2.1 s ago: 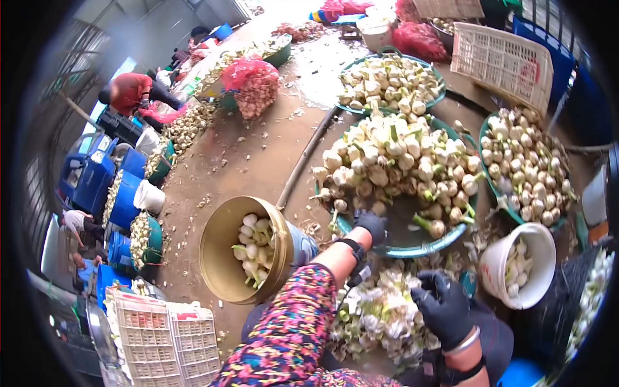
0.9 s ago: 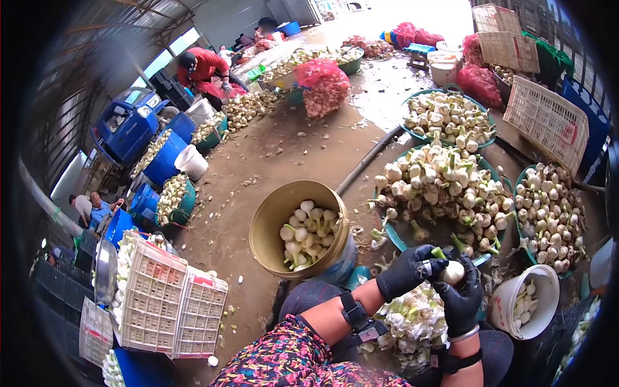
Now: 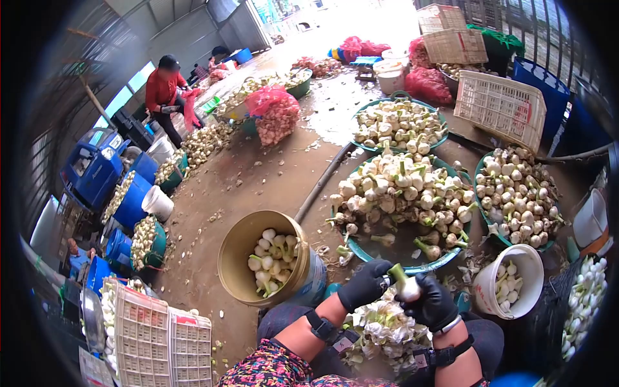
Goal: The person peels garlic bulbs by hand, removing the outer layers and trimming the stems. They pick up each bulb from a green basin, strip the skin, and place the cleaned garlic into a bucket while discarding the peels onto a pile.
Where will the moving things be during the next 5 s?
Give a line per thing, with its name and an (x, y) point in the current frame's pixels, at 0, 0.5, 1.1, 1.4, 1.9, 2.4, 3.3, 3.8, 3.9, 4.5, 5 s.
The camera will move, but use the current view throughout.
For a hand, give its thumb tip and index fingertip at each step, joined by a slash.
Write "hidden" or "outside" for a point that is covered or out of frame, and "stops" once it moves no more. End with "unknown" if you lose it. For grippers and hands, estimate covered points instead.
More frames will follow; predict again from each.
garlic bulb with green stem: (407, 287) (410, 284) (398, 266) (314, 226) hidden hidden hidden hidden hidden hidden hidden
garlic bulb with pale green stem: (386, 240) (386, 240) (386, 240) (386, 240) (395, 253) (405, 270) (400, 282) (403, 284) (400, 284) (375, 259) hidden
left hand: (395, 283)/(398, 274) (400, 279)/(409, 268) (385, 257)/(394, 254) (310, 225)/(311, 223) (382, 244)/(388, 227) (404, 263)/(411, 252) (392, 277)/(399, 270) (393, 274)/(399, 251) (398, 278)/(405, 258) (374, 251)/(377, 249) (316, 227)/(322, 216)
right hand: (420, 275)/(405, 278) (419, 277)/(410, 266) (396, 308)/(401, 299) (404, 300)/(405, 298) (423, 278)/(424, 274) (415, 279)/(432, 248) (430, 267)/(414, 272) (424, 274)/(413, 277) (418, 277)/(414, 271) (389, 322)/(389, 317) (421, 286)/(423, 286)

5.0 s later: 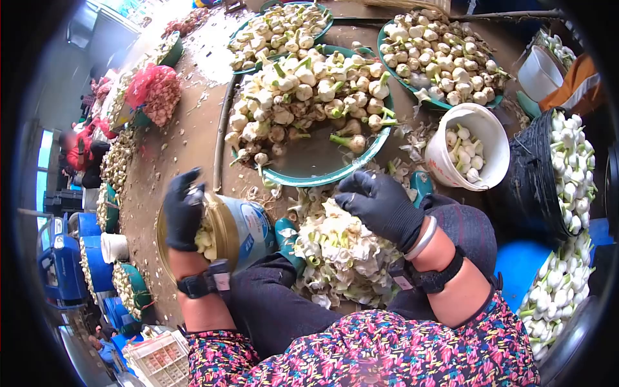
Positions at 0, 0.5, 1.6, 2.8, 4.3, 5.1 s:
garlic bulb with long thick green stem: (355, 143) (356, 143) (316, 191) (321, 241) hidden hidden
garlic bulb with short green stem: (352, 127) (352, 127) (352, 127) (352, 127) (352, 127) (334, 177)
left hand: (200, 188)/(200, 173) (344, 135)/(347, 140) (294, 193)/(302, 185) (310, 212)/(309, 190) (350, 137)/(349, 139) (315, 179)/(322, 168)
right hand: (338, 201)/(343, 197) (350, 189)/(352, 180) (327, 185)/(318, 171) (319, 213)/(305, 218) (352, 208)/(343, 189) (332, 197)/(339, 155)

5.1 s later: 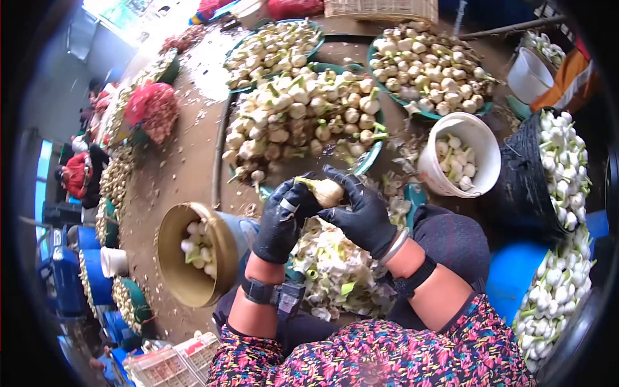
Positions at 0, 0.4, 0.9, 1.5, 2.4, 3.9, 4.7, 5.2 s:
garlic bulb with short green stem: (327, 192) (318, 199) (320, 209) (325, 224) hidden hidden hidden hidden
garlic bulb with thick green stem: hidden (326, 166) (326, 166) (326, 166) (326, 166) (319, 207) (319, 227) (261, 207)
left hand: (308, 194)/(314, 184) (291, 209)/(296, 199) (297, 215)/(303, 206) (305, 223)/(309, 215) (208, 207)/(207, 195) (300, 218)/(306, 206) (297, 230)/(306, 213) (255, 203)/(254, 191)
right hand: (325, 211)/(329, 171) (312, 222)/(317, 180) (324, 200)/(315, 195) (319, 214)/(311, 207) (335, 260)/(330, 250) (313, 220)/(319, 182) (321, 204)/(307, 209) (332, 264)/(329, 257)

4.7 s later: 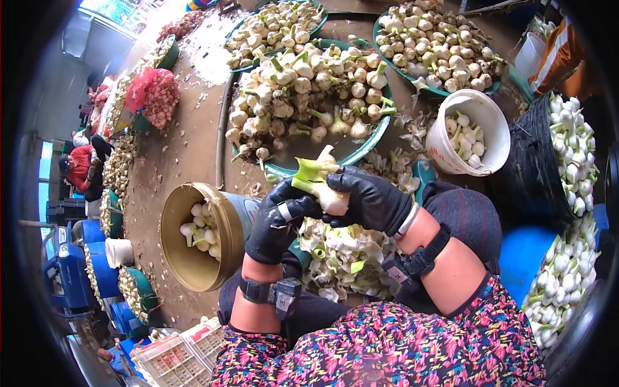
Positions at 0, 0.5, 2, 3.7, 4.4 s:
garlic bulb with thick green stem: (331, 197) (268, 179) hidden hidden hidden
garlic bulb with green stem: (359, 129) (359, 129) (347, 148) (316, 185) (273, 170)
left hand: (306, 203)/(315, 186) (260, 177)/(259, 165) (332, 146)/(334, 150) (295, 185)/(298, 170) (243, 176)/(248, 165)
right hand: (332, 175)/(316, 181) (342, 241)/(339, 234) (336, 177)/(356, 125) (336, 188)/(334, 175) (336, 198)/(339, 189)

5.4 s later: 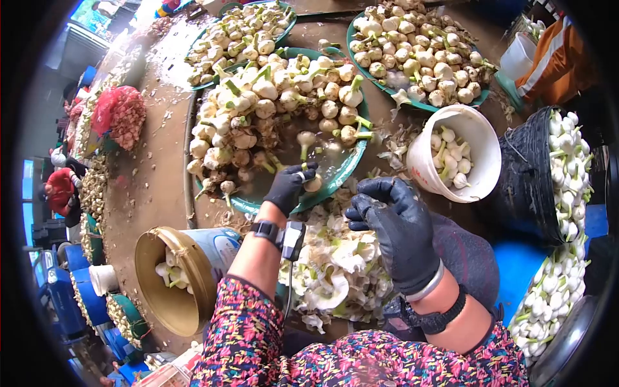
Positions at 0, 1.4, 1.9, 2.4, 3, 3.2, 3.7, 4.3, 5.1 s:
small garlic bulb with green stem: (311, 181) (292, 325) (288, 313) (291, 312) (292, 325) (290, 323) (243, 285) (309, 284) (316, 282)
left hand: (312, 176)/(316, 168) (277, 269)/(282, 261) (240, 266)/(259, 230) (279, 276)/(282, 262) (263, 274)/(262, 244) (274, 282)/(282, 264) (238, 250)/(240, 235) (297, 268)/(299, 258) (314, 276)/(316, 271)
right hand: (365, 200)/(362, 188) (300, 254)/(285, 275) (307, 248)/(300, 240) (300, 261)/(295, 244) (298, 261)/(291, 273) (295, 265)/(288, 265) (298, 301)/(298, 299) (311, 256)/(318, 246) (329, 244)/(328, 236)

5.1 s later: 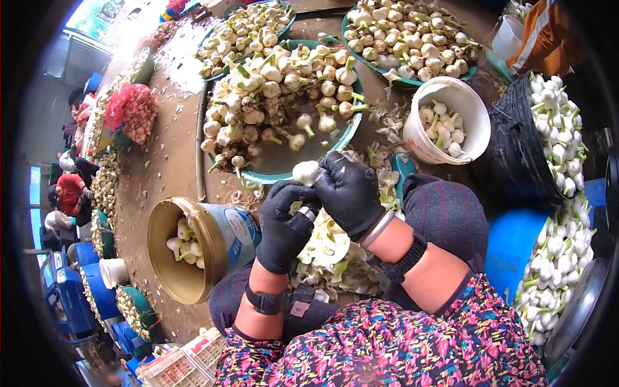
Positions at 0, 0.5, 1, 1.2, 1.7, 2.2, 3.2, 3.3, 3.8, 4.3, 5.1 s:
small garlic bulb with green stem: (307, 173) (290, 169) (309, 143) (421, 78) hidden hidden hidden hidden hidden hidden hidden
garlic bulb with long green stem: (296, 141) (296, 141) (296, 141) (296, 141) (296, 141) (315, 173) (311, 212) (316, 194) (309, 211) (268, 189) (290, 194)
left hand: (312, 206)/(313, 198) (279, 191)/(287, 170) (313, 168)/(315, 148) (286, 88)/(300, 83) (299, 139)/(298, 142) (299, 161)/(302, 149) (287, 206)/(287, 193) (278, 202)/(279, 186) (279, 206)/(282, 195) (247, 194)/(246, 184) (263, 191)/(266, 185)
right hand: (323, 173)/(323, 168) (349, 151)/(345, 140) (348, 168)/(345, 163) (340, 202)/(337, 201) (328, 181)/(327, 170) (297, 191)/(309, 140) (305, 190)/(288, 215) (312, 180)/(296, 191) (290, 194)/(287, 197) (330, 233)/(320, 223) (311, 205)/(313, 199)

